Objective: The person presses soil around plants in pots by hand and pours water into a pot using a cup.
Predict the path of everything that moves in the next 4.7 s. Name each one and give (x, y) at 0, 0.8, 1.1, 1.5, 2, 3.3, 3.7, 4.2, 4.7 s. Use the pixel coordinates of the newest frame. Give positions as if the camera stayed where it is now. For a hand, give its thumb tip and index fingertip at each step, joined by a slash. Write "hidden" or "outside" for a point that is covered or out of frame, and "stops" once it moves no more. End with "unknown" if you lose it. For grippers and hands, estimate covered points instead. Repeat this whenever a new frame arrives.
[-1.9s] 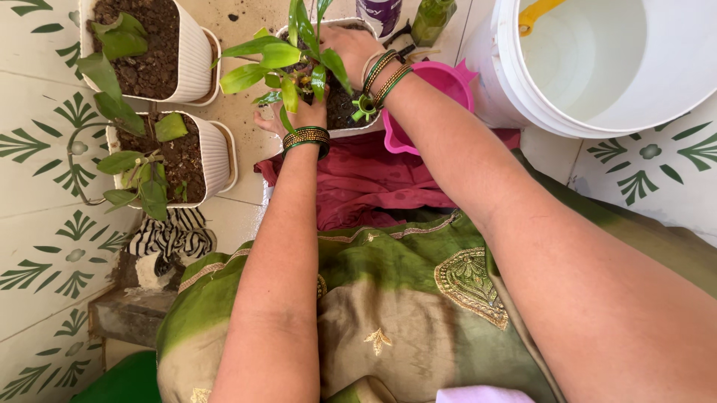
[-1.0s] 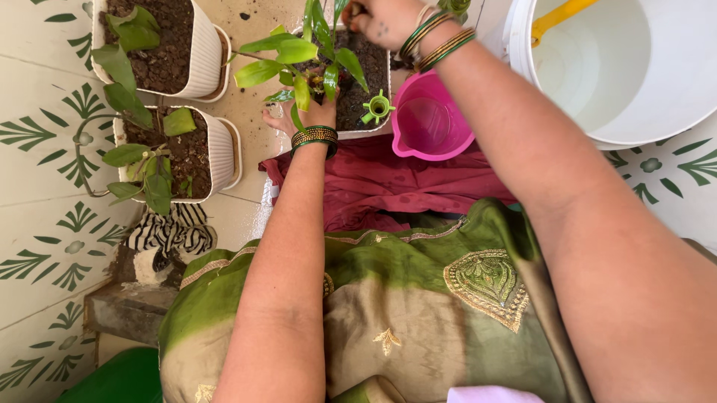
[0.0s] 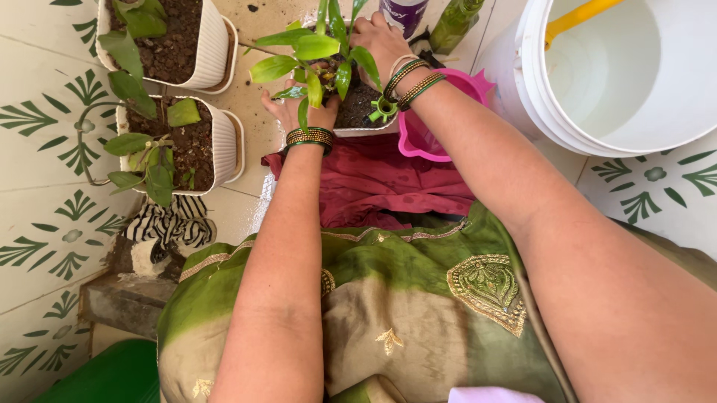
left hand: (336, 98)/(321, 74) (320, 104)/(320, 94) (318, 100)/(320, 94) (330, 106)/(324, 98) (326, 103)/(323, 96) (342, 93)/(323, 79) (342, 94)/(328, 88) (333, 87)/(328, 86) (321, 85)/(320, 78)
right hand: (367, 62)/(352, 43) (359, 80)/(356, 54) (362, 80)/(355, 58) (362, 81)/(355, 53) (361, 79)/(356, 60) (355, 74)/(356, 55) (355, 70)/(353, 57) (362, 67)/(351, 48) (361, 66)/(350, 52)

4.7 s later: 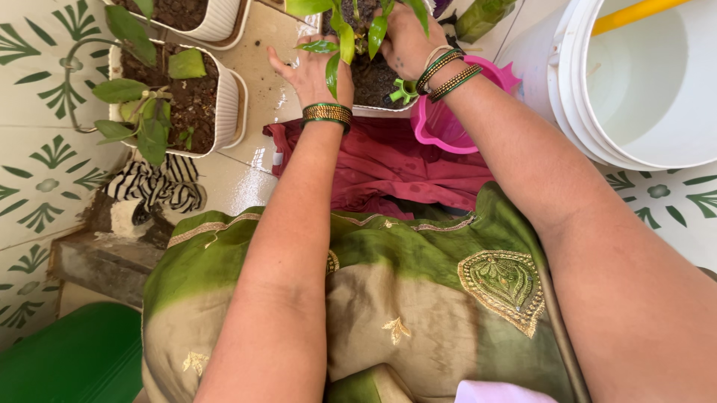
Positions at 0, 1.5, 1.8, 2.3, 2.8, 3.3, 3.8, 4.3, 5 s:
white pot with bright green leafy plant: (369, 56) (369, 56) (369, 56) (369, 56) (369, 56) (359, 54) (374, 47) (357, 38) outside
left hand: (337, 56)/(337, 47) (320, 60)/(331, 41) (335, 66)/(333, 42) (355, 84)/(330, 28) (356, 81)/(338, 58) (348, 74)/(331, 54) (323, 57)/(321, 65) (311, 54)/(309, 51) (272, 53)/(268, 51)
right hand: (384, 41)/(375, 24) (367, 43)/(362, 22) (363, 40)/(359, 20) (406, 32)/(401, 16) (386, 46)/(379, 11) (380, 54)/(375, 17) (411, 32)/(438, 34) outside (422, 16)/outside

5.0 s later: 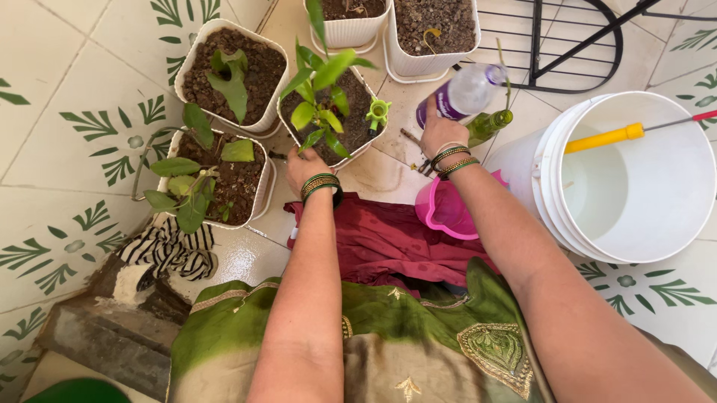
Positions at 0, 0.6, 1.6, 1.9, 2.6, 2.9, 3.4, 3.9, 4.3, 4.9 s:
clear plastic bottle with purple label: (459, 95) (440, 105) (514, 77) stops
white square pot of dry soil: (434, 29) (434, 29) (434, 29) (434, 29) (430, 12) (434, 30) (425, 85) stops
left hand: (306, 150)/(300, 147) (288, 159)/(298, 162) (395, 155)/(380, 144) (399, 165)/(389, 160) (401, 158)/(394, 155) (403, 153)/(396, 148) (407, 149)/(400, 144) (406, 148)/(400, 142) (405, 150)/(399, 146) (404, 145)/(396, 140)
right hand: (428, 133)/(436, 94) (446, 98)/(444, 63) (460, 77)/(456, 49) (429, 77)/(426, 48) (419, 67)/(420, 64) (424, 80)/(426, 77) (433, 122)/(427, 116) (440, 153)/(439, 143) (437, 99)/(446, 97) (440, 96)/(444, 92)

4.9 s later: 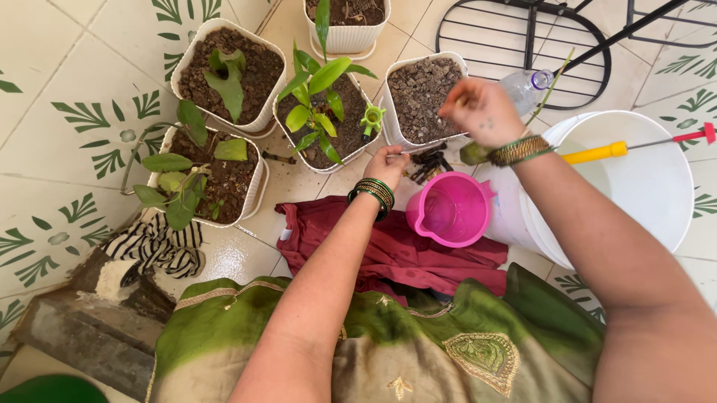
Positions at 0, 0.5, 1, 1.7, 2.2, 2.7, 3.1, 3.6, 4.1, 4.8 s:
left hand: (407, 156)/(399, 152) (405, 158)/(398, 152) (408, 165)/(400, 152) (405, 161)/(404, 149) (411, 164)/(405, 154) (413, 166)/(405, 156) (412, 166)/(405, 157) (450, 214)/(449, 178) (439, 186)/(431, 164) (424, 170)/(412, 157)
right hand: (445, 110)/(449, 106) (422, 138)/(432, 134) (465, 84)/(464, 85) (448, 106)/(450, 105) (442, 140)/(450, 137) (426, 114)/(439, 93) (409, 116)/(410, 93) (421, 119)/(420, 107) (403, 125)/(412, 94) (403, 129)/(412, 105)

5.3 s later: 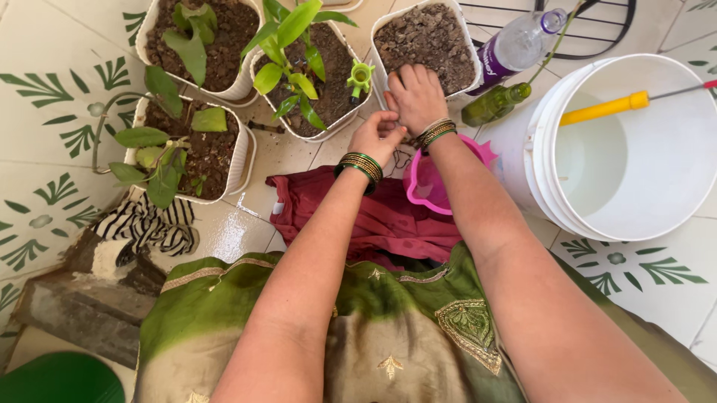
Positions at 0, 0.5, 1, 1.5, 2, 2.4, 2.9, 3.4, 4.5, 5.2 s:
left hand: (405, 130)/(395, 117) (402, 128)/(394, 117) (352, 106)/(357, 103) (319, 97)/(322, 94) (296, 92)/(302, 93) (299, 94)/(299, 90) (336, 108)/(326, 100) (360, 112)/(351, 102) (381, 110)/(377, 105) (390, 112)/(387, 108)
right hand: (388, 94)/(393, 76) (389, 82)/(401, 85) (374, 36)/(375, 63) (327, 90)/(320, 76) (337, 81)/(326, 69) (332, 75)/(321, 51) (417, 44)/(400, 31) (403, 80)/(381, 53) (384, 86)/(395, 60) (409, 58)/(426, 19)

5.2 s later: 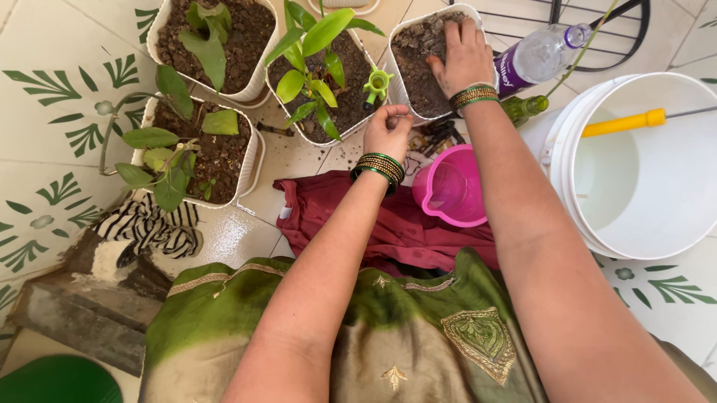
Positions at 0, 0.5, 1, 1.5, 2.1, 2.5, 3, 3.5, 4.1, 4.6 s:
left hand: (410, 117)/(406, 113) (414, 118)/(410, 112) (414, 116)/(410, 111) (411, 116)/(406, 112) (409, 118)/(404, 114) (398, 109)/(400, 104) (341, 98)/(349, 94) (342, 98)/(344, 100) (337, 102)/(338, 105) (335, 99)/(342, 102)
right hand: (429, 61)/(450, 21) (429, 67)/(452, 29) (423, 69)/(453, 43) (399, 95)/(422, 70) (415, 75)/(428, 86) (433, 8)/(421, 45) (362, 75)/(353, 68) (349, 100)/(354, 86) (347, 111)/(343, 85) (344, 108)/(343, 88)

